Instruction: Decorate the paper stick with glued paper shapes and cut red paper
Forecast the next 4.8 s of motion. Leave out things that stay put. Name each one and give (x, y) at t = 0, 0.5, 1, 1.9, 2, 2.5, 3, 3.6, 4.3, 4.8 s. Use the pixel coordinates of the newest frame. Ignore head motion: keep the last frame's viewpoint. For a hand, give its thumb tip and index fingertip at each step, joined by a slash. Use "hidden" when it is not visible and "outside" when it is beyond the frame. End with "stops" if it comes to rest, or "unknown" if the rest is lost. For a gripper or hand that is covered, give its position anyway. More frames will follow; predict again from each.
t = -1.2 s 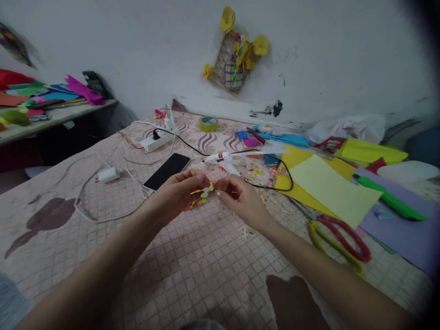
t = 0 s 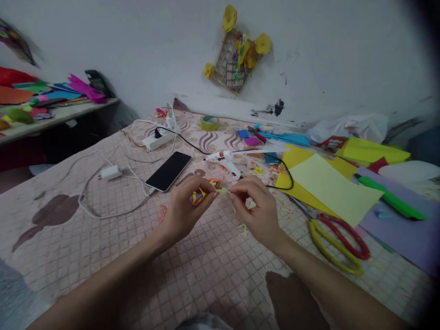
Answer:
pale yellow paper cutout: (222, 191) (223, 202) (217, 188) (208, 187) (208, 188) (208, 187) (206, 187) (207, 187) stops
left hand: (216, 194)/(215, 196) (215, 202)/(217, 206) (196, 193)/(199, 184) (198, 197)/(200, 186) (197, 197)/(200, 186) (197, 195)/(197, 184) (199, 193)/(197, 183) (199, 194)/(198, 186) (198, 202)/(196, 188) (197, 201)/(197, 184)
right hand: (234, 196)/(229, 196) (235, 206)/(225, 210) (220, 191)/(224, 196) (211, 190)/(214, 194) (210, 190)/(213, 194) (210, 191)/(212, 194) (207, 191)/(212, 195) (208, 190)/(212, 195) (209, 192)/(212, 197) (205, 195)/(210, 198)

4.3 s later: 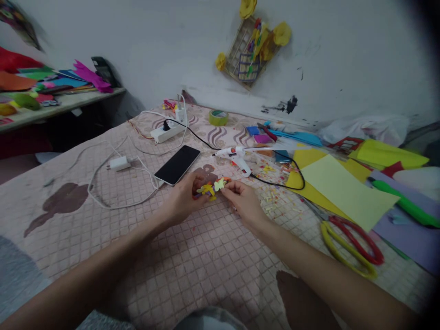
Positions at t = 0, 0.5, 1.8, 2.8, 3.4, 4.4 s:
white hot glue gun: (237, 155) (237, 155) (237, 155) (237, 155) (237, 155) (239, 144)
pale yellow paper cutout: hidden hidden hidden (257, 213) (249, 209) (218, 183)
left hand: (209, 196)/(207, 182) (207, 196)/(208, 178) (210, 195)/(213, 182) (258, 219)/(255, 215) (252, 212)/(251, 206) (215, 185)/(214, 184)
right hand: (221, 187)/(223, 192) (216, 190)/(220, 193) (250, 191)/(253, 197) (266, 217)/(264, 218) (255, 212)/(255, 214) (235, 156)/(239, 159)

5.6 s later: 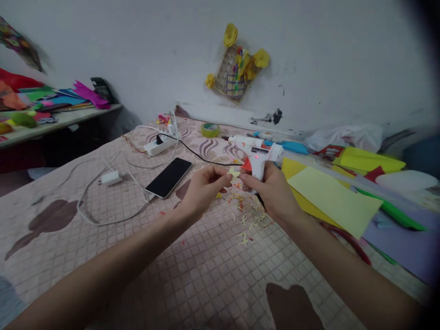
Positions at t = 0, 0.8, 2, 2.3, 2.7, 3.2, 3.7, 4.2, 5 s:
white hot glue gun: (256, 152) (257, 156) (259, 154) (274, 163) (281, 194) (270, 197) (269, 195) (266, 196) (250, 153)
pale yellow paper cutout: (234, 172) (233, 183) (234, 187) (225, 190) (214, 196) (213, 195) (213, 195) (211, 194) (208, 191)
left hand: (234, 176)/(230, 178) (233, 186)/(228, 188) (239, 193)/(234, 196) (216, 191)/(221, 192) (205, 202)/(211, 202) (204, 204)/(211, 202) (203, 203)/(209, 203) (202, 202)/(208, 201) (203, 188)/(203, 190)
right hand: (241, 175)/(245, 167) (246, 176)/(248, 177) (242, 180)/(244, 171) (261, 180)/(268, 205) (275, 215)/(297, 238) (267, 214)/(293, 238) (264, 210)/(289, 237) (264, 212)/(289, 241) (245, 165)/(252, 177)

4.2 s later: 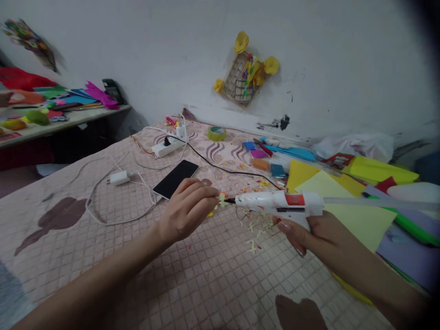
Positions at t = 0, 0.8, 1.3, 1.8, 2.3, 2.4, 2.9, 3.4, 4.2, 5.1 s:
white hot glue gun: (283, 204) (261, 159) (234, 154) stops
colorful decorated paper stick: (210, 213) (210, 213) (210, 213) (210, 213) (210, 213) (210, 213) (206, 203) stops
pale yellow paper cutout: (223, 199) (219, 196) (209, 183) (215, 187) (217, 196) (218, 195) (217, 202) stops
left hand: (213, 206)/(220, 206) (213, 192)/(214, 194) (211, 189)/(207, 189) (211, 189)/(209, 191) (216, 187)/(214, 190) (214, 188)/(212, 188) (209, 206)/(210, 202) stops
right hand: (279, 221)/(305, 253) (255, 170)/(261, 182) (231, 165)/(235, 160) (222, 187)/(222, 188) (224, 193)/(224, 196) (225, 196)/(225, 199) (221, 206)/(222, 212) stops

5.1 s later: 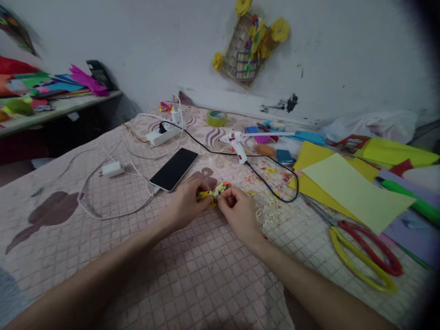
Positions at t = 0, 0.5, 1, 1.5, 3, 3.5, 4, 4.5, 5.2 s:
colorful decorated paper stick: (208, 193) (208, 193) (209, 193) (208, 193) (219, 177) (212, 175) stops
pale yellow paper cutout: (219, 191) (219, 190) (219, 189) (218, 188) (225, 172) stops
thin white string: hidden hidden hidden hidden hidden hidden outside outside (423, 251)
left hand: (210, 197)/(209, 194) (210, 197)/(209, 195) (211, 198)/(209, 195) (211, 200)/(211, 192) (245, 190)/(234, 187) (274, 224)/(258, 228) (274, 226)/(275, 222) (269, 227)/(276, 228) (356, 260)/(350, 255)
right hand: (222, 199)/(221, 203) (221, 199)/(221, 203) (220, 198)/(221, 202) (220, 198)/(220, 201) (393, 250)/(380, 253) outside/(431, 244) outside unknown

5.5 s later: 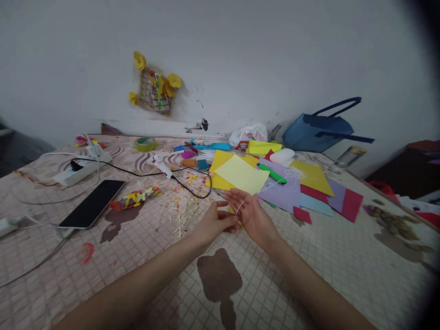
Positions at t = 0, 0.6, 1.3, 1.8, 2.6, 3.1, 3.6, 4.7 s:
red and yellow scissors: (235, 216) (235, 216) (240, 211) (241, 219) (243, 241) (246, 232) (244, 235) (262, 222)
thin white string: (242, 204) (221, 209) (203, 208) (196, 205) (195, 205) (194, 204) (193, 204) (177, 209)
left hand: (242, 219)/(232, 207) (203, 218)/(202, 223) (191, 205)/(190, 213) (183, 201)/(184, 203) (183, 201)/(183, 205) (182, 200)/(183, 204) (180, 199)/(181, 203) (174, 197)/(172, 200)
right hand: (254, 193)/(235, 192) (276, 184)/(275, 184) (240, 214)/(245, 206) unknown

